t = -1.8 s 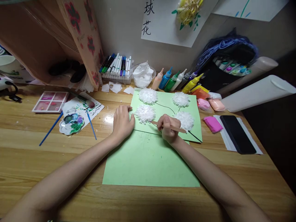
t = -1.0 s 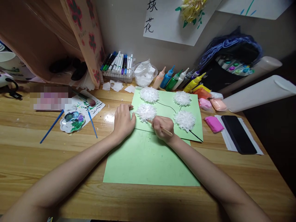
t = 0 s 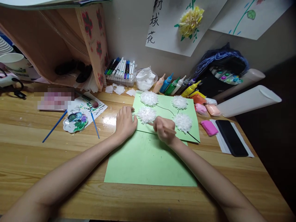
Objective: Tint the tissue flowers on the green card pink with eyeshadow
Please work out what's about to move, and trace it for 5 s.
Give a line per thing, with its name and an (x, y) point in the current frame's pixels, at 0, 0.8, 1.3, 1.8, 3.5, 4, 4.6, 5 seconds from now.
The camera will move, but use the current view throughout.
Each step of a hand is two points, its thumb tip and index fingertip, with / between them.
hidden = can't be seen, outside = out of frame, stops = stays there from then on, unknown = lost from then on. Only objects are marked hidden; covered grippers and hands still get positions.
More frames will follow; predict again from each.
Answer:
green card with white tissue flowers: (165, 115) (165, 115) (165, 115) (165, 115) (167, 116) (156, 102) (163, 85) (148, 104)
wooden sculpting stick: (164, 128) (158, 125) (155, 106) (167, 128) hidden (251, 122) (200, 142) (220, 137)
left hand: (134, 116)/(134, 111) (135, 116)/(134, 112) (135, 116)/(134, 112) (134, 114)/(134, 110) (132, 119)/(130, 117) (118, 85)/(118, 85) (159, 96)/(155, 102) (122, 103)/(122, 107)
right hand: (157, 119)/(156, 130) (152, 118)/(151, 128) (149, 100)/(149, 117) (164, 120)/(158, 131) unknown

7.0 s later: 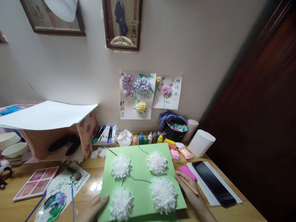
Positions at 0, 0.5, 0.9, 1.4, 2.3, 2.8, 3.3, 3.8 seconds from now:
green card with white tissue flowers: (139, 180) (132, 173) (112, 169) (123, 180) (120, 187) outside (137, 199) (135, 198)
wooden sculpting stick: (187, 184) (186, 182) (176, 190) hidden hidden hidden (176, 186) (176, 186)
black scissors: (158, 166) (158, 166) (158, 166) (158, 166) (158, 166) (147, 163) (172, 160) (140, 156)
left hand: (109, 191)/(115, 190) (101, 186)/(105, 180) (75, 184)/(78, 175) (89, 187)/(91, 181) (78, 213)/(79, 202) outside (105, 210)/(104, 208) (89, 213)/(95, 207)
right hand: (173, 176)/(171, 172) (178, 174)/(174, 173) (168, 183)/(164, 180) (173, 177)/(168, 176) (161, 182)/(156, 181) (150, 169)/(151, 166) (175, 165)/(174, 161) (145, 157)/(140, 153)

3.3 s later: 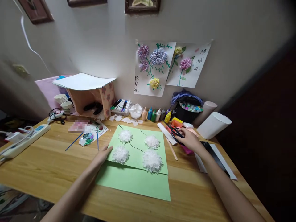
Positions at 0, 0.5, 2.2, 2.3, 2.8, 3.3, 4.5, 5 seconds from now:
black scissors: (173, 131) (146, 125) stops
flower-shaped paint palette: (86, 139) (86, 139) (118, 122) (116, 121) (107, 131) (104, 134) stops
green paint bottle: (154, 116) (154, 116) (154, 116) (154, 116) (156, 115) (147, 118) (105, 125) (105, 127)
left hand: (116, 145)/(116, 147) (107, 145)/(110, 145) (121, 126)/(117, 112) (119, 125)/(115, 113) (110, 135)/(106, 124) (109, 136)/(101, 129) (100, 130)/(100, 125) (105, 126)/(108, 123)
right hand: (175, 135)/(176, 133) (150, 126)/(147, 123) unknown

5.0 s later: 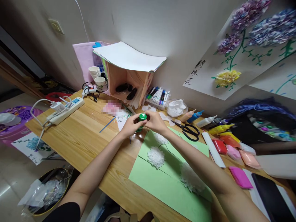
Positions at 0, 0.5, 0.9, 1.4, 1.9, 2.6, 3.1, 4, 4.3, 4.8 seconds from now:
green paint bottle: (142, 120) (140, 119) (141, 119) (156, 116) (179, 118) (209, 122) (210, 123) stops
white paint bottle: (206, 121) (206, 121) (206, 121) (206, 121) (206, 121) (206, 121) (206, 121) (205, 117) (223, 107) (200, 122)
left hand: (147, 122)/(148, 116) (146, 122)/(145, 118) (146, 122)/(146, 114) (128, 112)/(130, 110) (187, 122)/(183, 117) (211, 127)/(213, 124) (211, 123)/(213, 117) (215, 113)/(213, 111) (237, 101)/(229, 101) (206, 112)/(197, 111)
right hand: (143, 122)/(144, 121) (141, 122)/(142, 121) (141, 123)/(140, 118) (160, 114)/(160, 115) (186, 120)/(179, 117) (263, 131)/(259, 130) (257, 130)/(252, 130) (267, 133)/(263, 131) (256, 130)/(254, 128) (210, 129)/(200, 124)

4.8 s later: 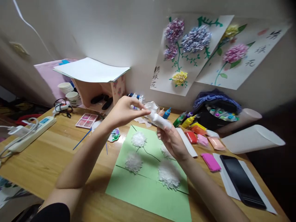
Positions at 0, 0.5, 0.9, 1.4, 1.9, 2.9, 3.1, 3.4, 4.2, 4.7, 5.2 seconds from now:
white paint bottle: (160, 121) (118, 124) (114, 122) (116, 127) (115, 128) (115, 128) (115, 128) (114, 128) (114, 128) (114, 126) (125, 121)
left hand: (151, 113)/(147, 113) (117, 126)/(120, 119) (112, 123)/(113, 120) (117, 131)/(118, 125) (117, 132)/(117, 128) (116, 131)/(116, 128) (116, 131)/(116, 128) (116, 131)/(116, 128) (115, 131)/(115, 129) (115, 130)/(116, 124) (100, 123)/(104, 120)
right hand: (163, 126)/(159, 123) (116, 130)/(117, 126) (108, 130)/(111, 127) (115, 131)/(115, 130) (113, 131)/(116, 132) (112, 131)/(117, 132) (112, 130)/(117, 132) (111, 130)/(117, 132) (109, 131)/(116, 131) (113, 130)/(116, 128) (124, 119)/(126, 120)

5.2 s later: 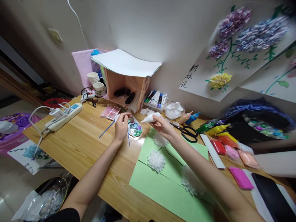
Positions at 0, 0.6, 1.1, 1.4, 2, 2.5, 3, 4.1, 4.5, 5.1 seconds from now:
white paint bottle: (152, 118) (176, 111) (211, 108) (221, 103) (200, 116) (199, 120) stops
thin blue paintbrush: (129, 138) (129, 138) (129, 138) (129, 138) (129, 138) (129, 138) (129, 138) (122, 136) (157, 139) (230, 148)
left hand: (129, 116)/(132, 114) (182, 112)/(177, 109) (223, 112)/(213, 109) (228, 107)/(221, 103) (204, 120)/(207, 110) (205, 117)/(212, 107) (108, 135)/(108, 135) (119, 148)/(121, 150) (138, 139)/(139, 142) (130, 130)/(128, 132)
right hand: (152, 116)/(152, 117) (175, 117)/(175, 110) (212, 119)/(211, 113) (257, 126)/(251, 121) (281, 126)/(268, 123) (273, 126)/(262, 123) (198, 143)/(193, 140) (147, 138)/(143, 140) (153, 135)/(152, 136) (205, 138)/(195, 135)

